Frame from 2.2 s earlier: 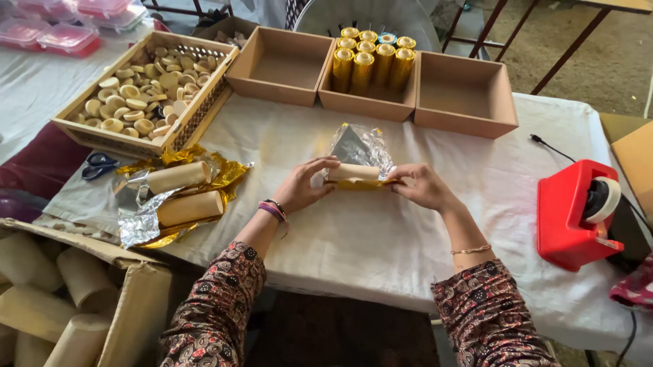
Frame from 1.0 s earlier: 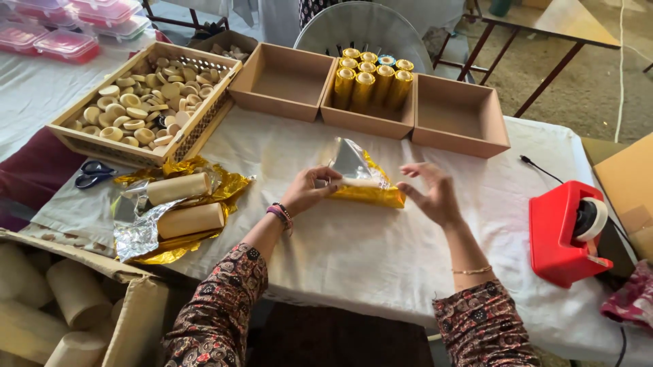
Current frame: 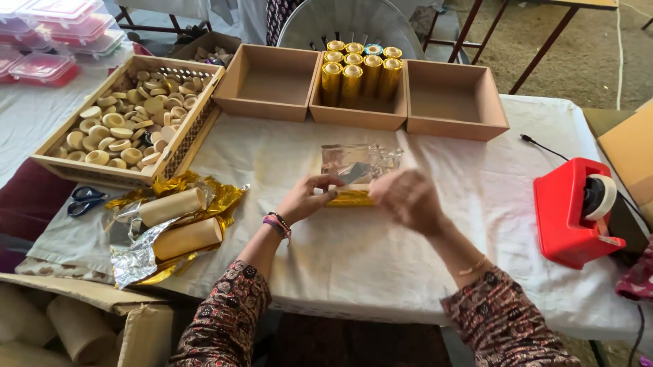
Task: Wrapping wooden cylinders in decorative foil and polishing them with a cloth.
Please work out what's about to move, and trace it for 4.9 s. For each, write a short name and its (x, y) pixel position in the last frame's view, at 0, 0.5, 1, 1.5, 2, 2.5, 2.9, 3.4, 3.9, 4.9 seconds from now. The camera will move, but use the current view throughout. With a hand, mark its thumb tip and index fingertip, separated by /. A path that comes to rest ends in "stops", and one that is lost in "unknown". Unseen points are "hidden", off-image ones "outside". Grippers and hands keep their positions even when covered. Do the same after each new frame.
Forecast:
wooden cylinder: (352, 190) (345, 194) (345, 187) (353, 183) (346, 172) (344, 169) (342, 170) (347, 167) (359, 138) (368, 162)
gold and silver foil sheet: (357, 173) (350, 175) (351, 174) (354, 175) (346, 171) (344, 169) (342, 170) (347, 167) (362, 135) (366, 158)
left hand: (337, 193)/(342, 185) (339, 193)/(344, 187) (334, 177)/(330, 158) (339, 192)/(337, 177) (332, 167)/(328, 164) (340, 183)/(337, 162) (343, 187)/(339, 157) (341, 178)/(342, 157) (352, 161)/(342, 151) (361, 166)/(364, 146)
right hand: (377, 192)/(379, 193) (359, 211)/(358, 188) (356, 195)/(354, 177) (361, 192)/(364, 163) (355, 183)/(348, 163) (352, 169)/(347, 159) (355, 176)/(351, 158) (352, 160)/(347, 148) (381, 163)/(394, 142) (359, 183)/(366, 161)

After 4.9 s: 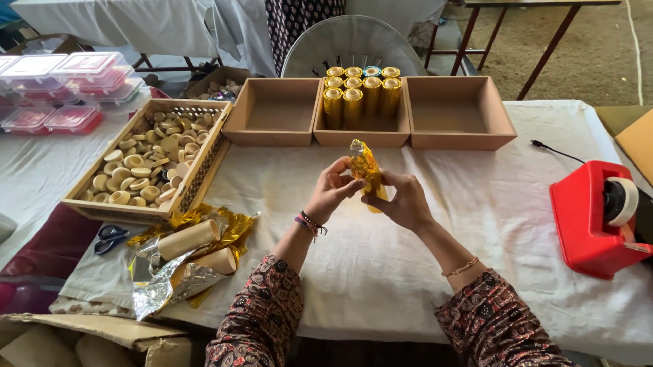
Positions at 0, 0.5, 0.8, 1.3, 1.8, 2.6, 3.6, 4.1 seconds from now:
wooden cylinder: (368, 176) (365, 179) (369, 186) (371, 187) (369, 191) (373, 186) (383, 102) (350, 146)
gold and silver foil sheet: (366, 173) (362, 176) (367, 185) (370, 186) (366, 191) (370, 186) (383, 102) (351, 145)
left hand: (362, 181)/(364, 161) (358, 177)/(358, 167) (358, 182)/(356, 174) (358, 185)/(360, 181) (361, 188)/(374, 172) (362, 186)/(370, 173) (358, 184)/(354, 170) (332, 164)/(329, 152)
right hand: (362, 199)/(367, 176) (361, 202)/(368, 175) (362, 203)/(372, 175) (366, 201)/(374, 174) (367, 203)/(369, 175) (370, 198)/(374, 172) (371, 106)/(382, 96) (338, 163)/(348, 141)

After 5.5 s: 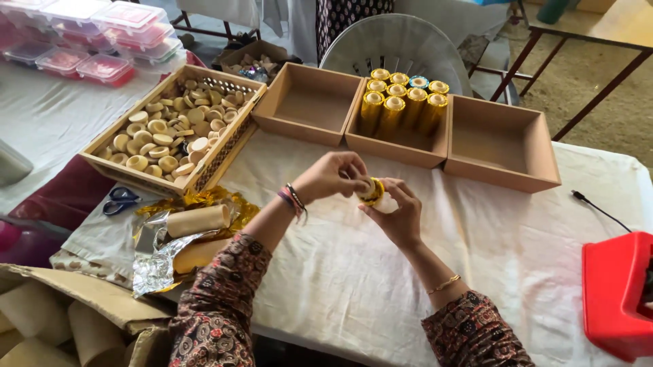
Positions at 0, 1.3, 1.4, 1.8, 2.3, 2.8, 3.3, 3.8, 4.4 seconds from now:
wooden cylinder: (373, 192) (432, 112) (428, 114) (442, 106) (443, 104) (430, 114) stops
gold and silver foil sheet: (374, 192) (430, 113) (427, 115) (442, 106) (443, 104) (430, 114) stops
round wooden lid: (364, 187) (439, 104) (434, 107) (447, 96) (448, 94) (435, 98) stops
wooden cylinder: hidden hidden hidden hidden hidden outside outside outside (162, 339)
left hand: (365, 185)/(364, 176) (369, 194)/(363, 176) (371, 198)/(365, 177) (372, 197)/(368, 178) (373, 196)/(367, 179) (363, 195)/(361, 180) (238, 285)/(229, 259) outside outside
right hand: (360, 205)/(376, 182) (414, 121)/(440, 107) (411, 125)/(435, 109) (406, 129)/(432, 115) (410, 129)/(437, 123) (372, 228)/(375, 204) (376, 229)/(377, 206) (373, 229)/(373, 206) (369, 232)/(370, 211)

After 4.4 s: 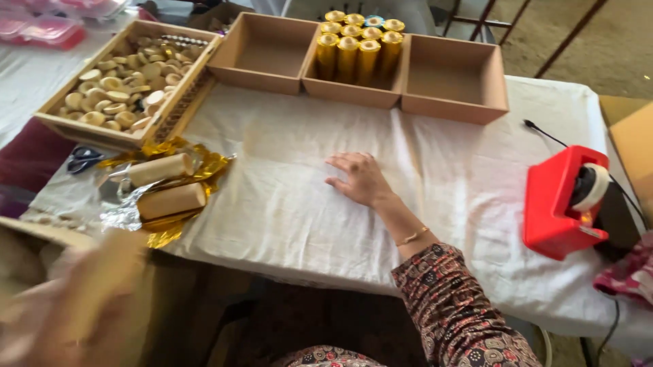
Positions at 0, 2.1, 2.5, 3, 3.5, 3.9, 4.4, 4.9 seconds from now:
wooden cylinder: (107, 270) (342, 149) (339, 146) (352, 158) (340, 154) (312, 135) (332, 143) (350, 158)
pink patterned cloth: (629, 276) hidden (334, 156) (357, 147) (347, 146) (315, 151) (343, 162) (357, 147)
left hand: (138, 344)/(112, 315) (341, 126)/(340, 119) (332, 128)/(337, 121) (353, 141)/(353, 128) (338, 133)/(343, 130) (302, 118)/(309, 120) (328, 127)/(329, 117) (348, 132)/(353, 135)

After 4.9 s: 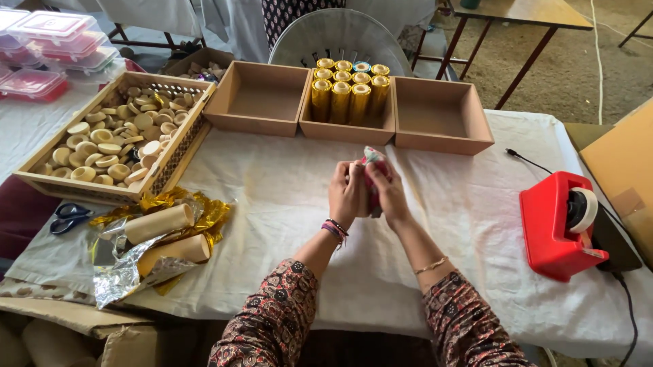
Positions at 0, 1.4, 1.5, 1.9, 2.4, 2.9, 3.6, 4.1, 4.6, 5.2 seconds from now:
wooden cylinder: (360, 189) (353, 158) (363, 166) (341, 159) (376, 172) (366, 173) (369, 174) (336, 162) (347, 172) (355, 185)
pink patterned cloth: (375, 177) (361, 171) (378, 174) (352, 175) (394, 173) (383, 171) (384, 171) (350, 174) (362, 192) (372, 189)
left hand: (355, 163)/(358, 165) (347, 166)/(351, 155) (357, 170)/(361, 159) (336, 159)/(337, 150) (381, 178)/(373, 155) (365, 171)/(363, 159) (371, 169)/(368, 170) (338, 160)/(336, 149) (342, 157)/(344, 151) (350, 165)/(348, 158)
right hand: (367, 167)/(366, 152) (348, 178)/(362, 150) (375, 162)/(381, 143) (349, 179)/(359, 153) (398, 155)/(390, 149) (381, 163)/(380, 147) (385, 160)/(381, 148) (343, 185)/(349, 160) (369, 170)/(359, 173) (373, 165)/(363, 163)

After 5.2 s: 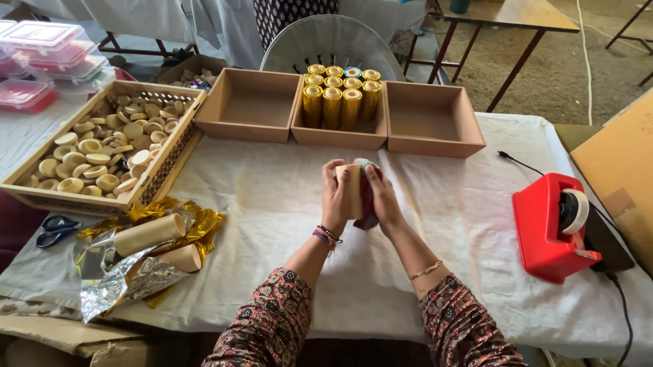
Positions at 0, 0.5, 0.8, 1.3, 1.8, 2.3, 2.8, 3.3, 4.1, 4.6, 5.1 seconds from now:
wooden cylinder: (349, 191) (340, 182) (349, 182) (357, 189) (381, 187) (338, 175) (387, 176) (361, 164) (350, 175) (330, 163) (348, 171)
pink patterned cloth: (366, 194) (353, 181) (366, 193) (372, 184) (400, 180) (362, 188) (407, 172) (373, 178) (366, 192) (344, 187) (361, 186)
left hand: (344, 170)/(342, 163) (338, 171)/(349, 171) (357, 172)/(346, 163) (354, 173)/(360, 174) (388, 201)/(381, 174) (315, 163)/(325, 164) (387, 199)/(388, 172) (358, 177)/(351, 157) (347, 173)/(353, 173) (328, 161)/(326, 149) (342, 166)/(341, 151)
right hand: (367, 170)/(357, 168) (346, 183)/(351, 162) (367, 171)/(360, 163) (366, 170)/(365, 159) (397, 157)/(390, 163) (348, 183)/(361, 167) (400, 157)/(400, 159) (367, 171)/(377, 146) (365, 165)/(359, 152) (337, 186)/(344, 159) (360, 174)/(360, 164)

